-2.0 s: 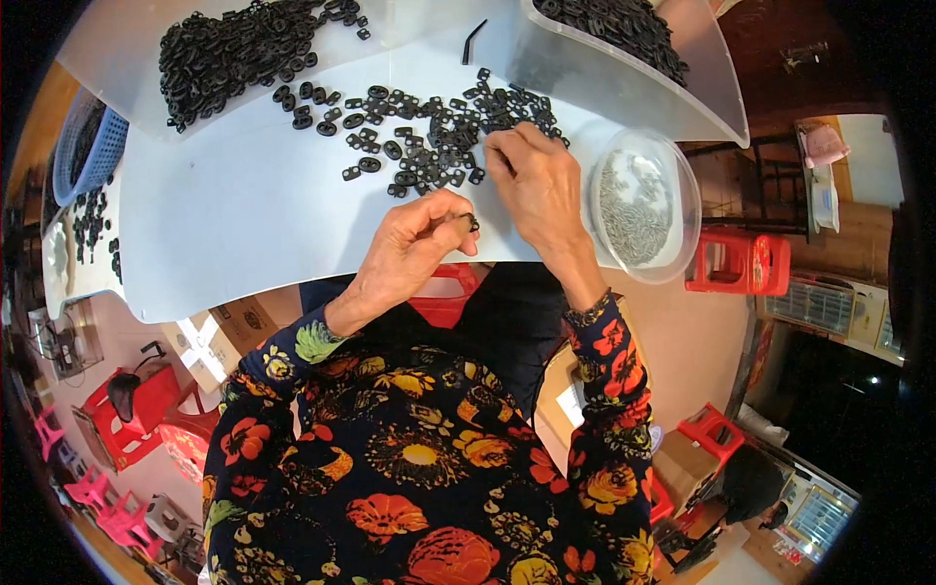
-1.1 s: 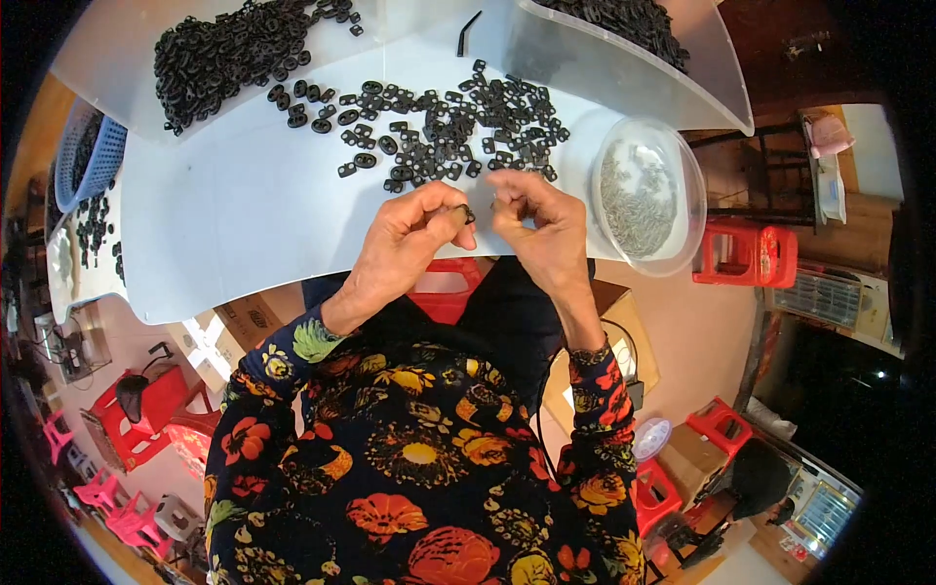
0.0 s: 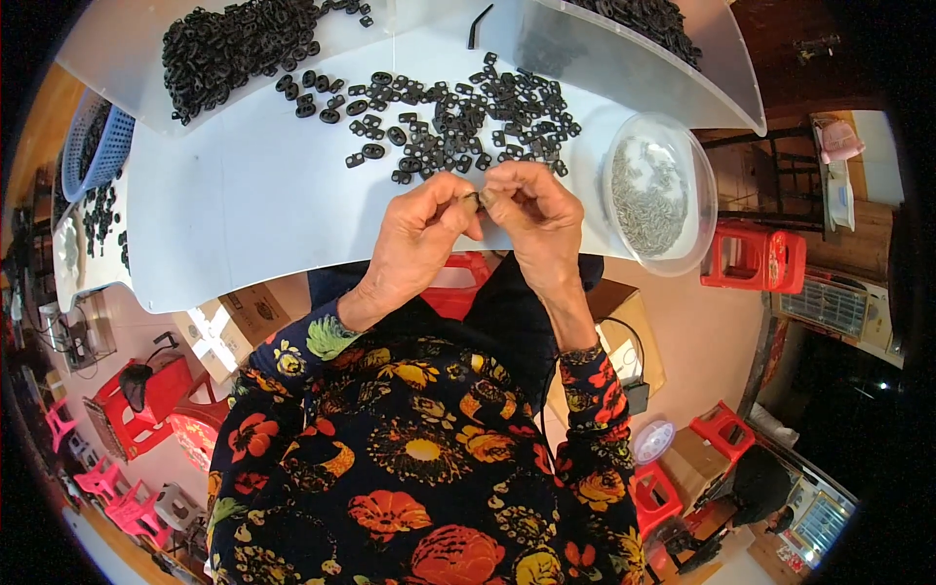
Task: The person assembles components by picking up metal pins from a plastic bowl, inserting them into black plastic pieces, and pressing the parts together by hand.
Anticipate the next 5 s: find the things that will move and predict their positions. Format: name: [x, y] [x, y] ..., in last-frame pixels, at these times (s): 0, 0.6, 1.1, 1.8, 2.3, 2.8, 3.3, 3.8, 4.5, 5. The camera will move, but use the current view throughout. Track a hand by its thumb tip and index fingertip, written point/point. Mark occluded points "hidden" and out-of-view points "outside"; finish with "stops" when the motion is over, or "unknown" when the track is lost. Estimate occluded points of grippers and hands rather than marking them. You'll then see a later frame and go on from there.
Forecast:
small black plastic insert: [477, 200] [480, 198] [480, 198] [478, 194] [497, 193] [492, 197] [493, 198] [497, 197] [484, 191] [494, 190]
black oval plastic shell: [373, 151] [373, 151] [373, 151] [373, 151] [373, 151] [383, 153] [389, 158] [472, 188] [482, 167] [499, 180]
left hand: [466, 209]/[474, 210] [476, 210]/[482, 209] [474, 209]/[479, 206] [472, 207]/[479, 205] [417, 184]/[423, 177] [372, 168]/[379, 139] [383, 166]/[390, 150] [460, 198]/[467, 178] [479, 153]/[487, 152] [495, 164]/[501, 158]
right hand: [490, 195]/[491, 173] [489, 192]/[488, 198] [491, 188]/[493, 200] [488, 190]/[490, 197] [498, 191]/[499, 189] [494, 201]/[498, 195] [495, 199]/[499, 193] [503, 201]/[499, 188] [494, 196]/[500, 182] [496, 194]/[507, 178]

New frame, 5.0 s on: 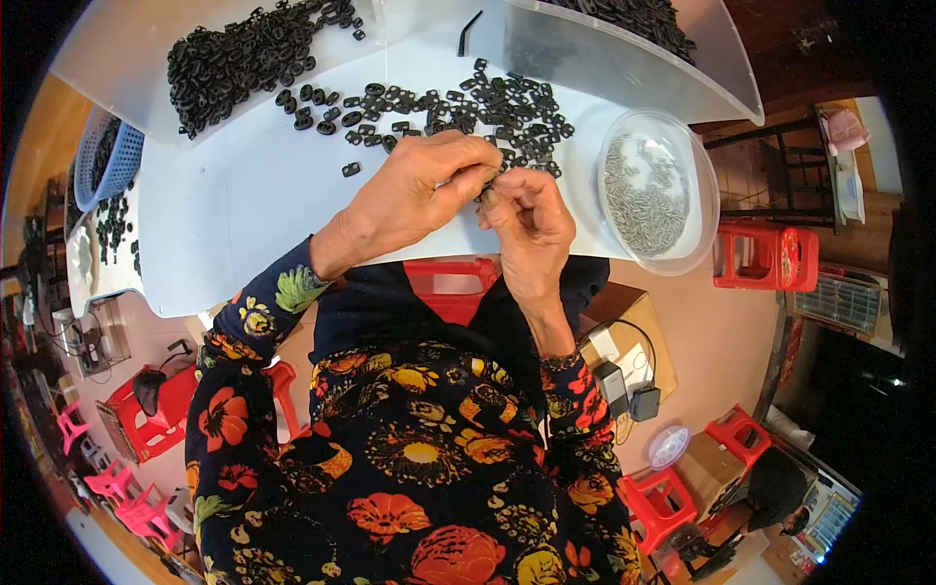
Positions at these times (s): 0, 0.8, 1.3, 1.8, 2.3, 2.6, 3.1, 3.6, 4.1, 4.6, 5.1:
black oval plastic shell: [487, 183] [486, 183] [485, 182] [486, 194] [486, 199] [488, 203] [492, 200] hidden hidden hidden hidden
left hand: [482, 168]/[488, 161] [473, 179]/[463, 198] [473, 180]/[460, 197] [478, 184]/[460, 198] [477, 191]/[463, 205] [481, 195]/[466, 208] [484, 189]/[464, 201] [537, 30]/[511, 60] [370, 85]/[368, 89] [393, 89]/[405, 76] [374, 97]/[376, 86]
right hand: [487, 197]/[497, 181] [485, 200]/[499, 181] [482, 202]/[493, 173] [465, 216]/[484, 187] [468, 212]/[492, 194] [473, 213]/[494, 201] [469, 215]/[492, 193] [496, 199]/[498, 184] [498, 205]/[499, 192] stops

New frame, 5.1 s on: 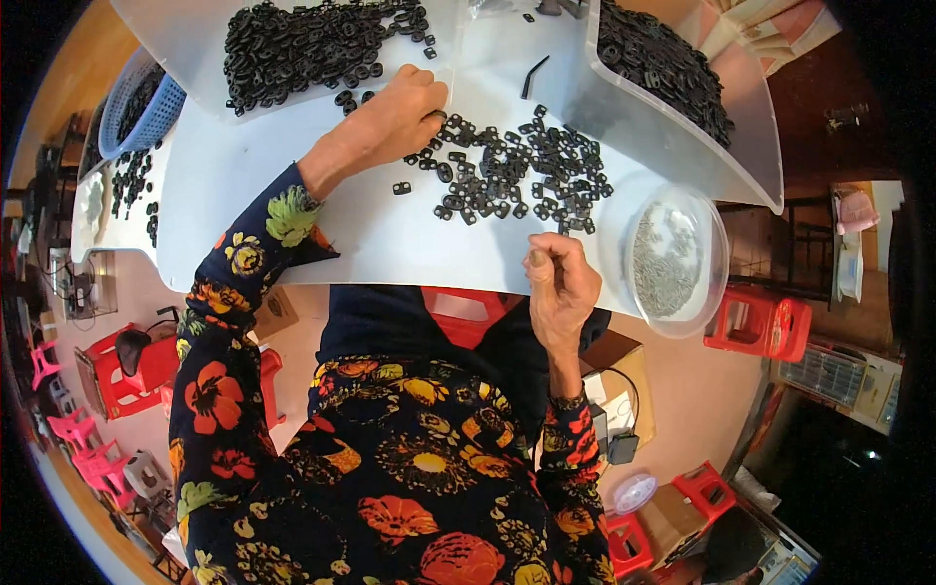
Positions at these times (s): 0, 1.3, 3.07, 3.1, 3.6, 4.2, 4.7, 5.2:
small black plastic insert: [437, 116] [526, 208] [526, 259] [527, 260] [528, 260] [530, 264] [531, 259] [519, 250]
left hand: [434, 118]/[437, 107] [517, 196]/[525, 202] [516, 255]/[522, 261] [516, 255]/[522, 261] [517, 258]/[522, 263] [519, 263]/[523, 265] [523, 259]/[527, 258] [512, 249]/[516, 253]
right hand: [530, 250]/[536, 242] [526, 242]/[535, 227] [686, 232]/[683, 222] [684, 231]/[682, 221] [672, 228]/[668, 215] [660, 215]/[661, 213] [655, 220]/[660, 222] [662, 215]/[667, 208]

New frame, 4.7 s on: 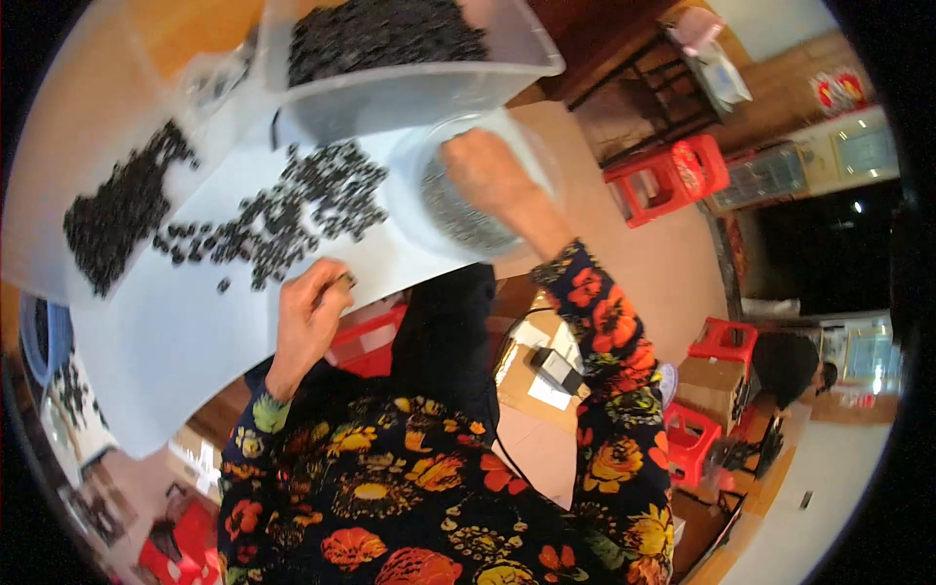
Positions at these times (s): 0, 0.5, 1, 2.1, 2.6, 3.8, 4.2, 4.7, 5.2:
small black plastic insert: [348, 279] [340, 277] [322, 282] [327, 262] [319, 271] [314, 268] [314, 265] [317, 265] [322, 263]
small metal pin: hidden hidden [334, 290] [328, 256] [317, 266] hidden hidden hidden hidden
left hand: [340, 285]/[345, 281] [333, 281]/[340, 281] [312, 274]/[321, 275] [320, 265]/[328, 267] [312, 280]/[318, 279] [318, 278]/[323, 275] [312, 279]/[320, 272] [305, 279]/[312, 283] [246, 248]/[240, 229]
right hand: [453, 169]/[459, 167] [442, 163]/[443, 154] [346, 296]/[341, 292] [336, 243]/[334, 227] [323, 259]/[319, 241] [320, 259]/[328, 266] [318, 257]/[321, 260] [318, 260]/[321, 258] [323, 266]/[326, 259]

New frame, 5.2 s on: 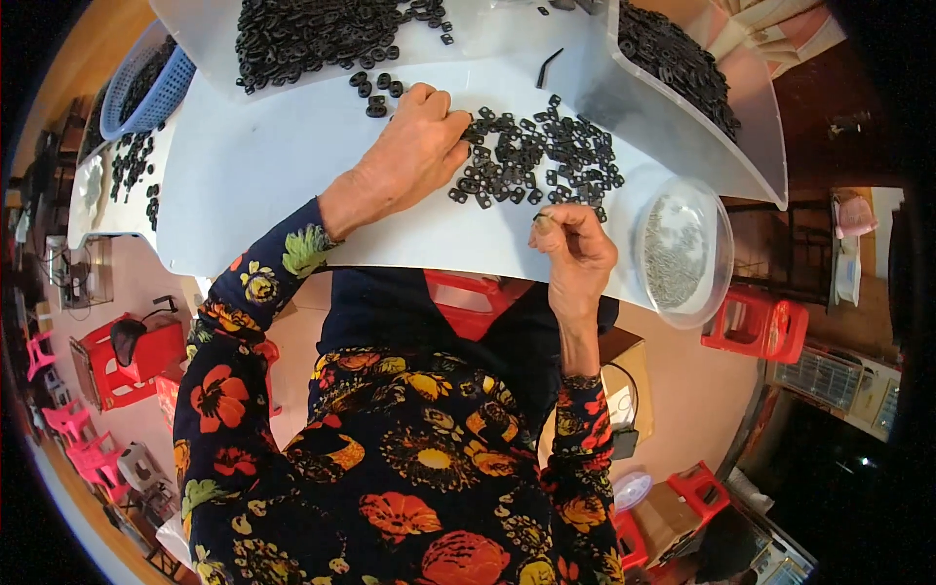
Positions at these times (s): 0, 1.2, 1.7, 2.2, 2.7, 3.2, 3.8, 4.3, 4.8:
small black plastic insert: [538, 218] [533, 216] [552, 214] [551, 216] [549, 217] [557, 223] [545, 222] [536, 221] [546, 216]
black oval plastic shell: hidden [503, 139] [537, 205] [538, 209] [536, 214] [546, 223] hidden hidden hidden
left hand: [457, 146]/[466, 125] [491, 152]/[499, 139] [527, 206]/[533, 208] [531, 218]/[529, 216] [527, 225]/[548, 202] [522, 216]/[533, 206] [524, 197]/[532, 213] [508, 199]/[506, 219] [504, 173]/[508, 185]
right hand: [538, 221]/[544, 216] [533, 222]/[537, 218] [555, 215]/[553, 208] [555, 219]/[555, 213] [547, 222]/[554, 215] [566, 220]/[559, 217] [563, 227]/[558, 212] [543, 223]/[544, 202] [548, 218]/[554, 205]

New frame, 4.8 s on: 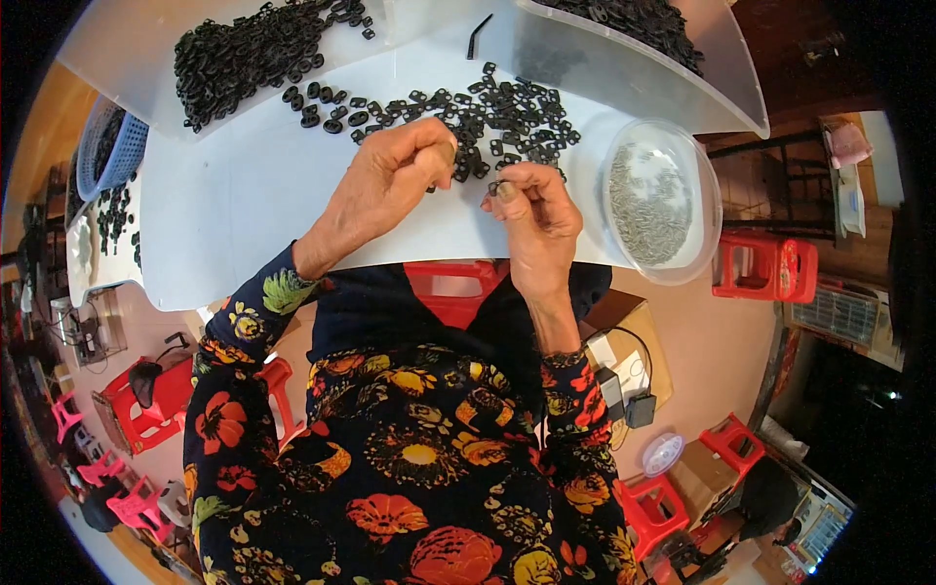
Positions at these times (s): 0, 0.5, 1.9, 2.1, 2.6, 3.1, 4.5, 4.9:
small black plastic insert: [494, 189] [522, 191] [507, 189] [501, 193] [491, 194] [487, 193] [489, 206] [490, 208]
black oval plastic shell: hidden hidden hidden [492, 194] [486, 169] [491, 179] [491, 199] [490, 202]
left hand: [439, 154]/[448, 165] [454, 139]/[459, 122] [482, 192]/[498, 186] [479, 185]/[493, 185] [472, 162]/[478, 176] [474, 178]/[475, 175] [478, 193]/[464, 203] [480, 199]/[465, 204]
right hand: [497, 191]/[501, 176] [533, 192]/[535, 179] [518, 188]/[519, 176] [507, 195]/[510, 181] [499, 199]/[506, 183] [497, 197]/[506, 175] [471, 218]/[490, 184] [471, 218]/[491, 190]

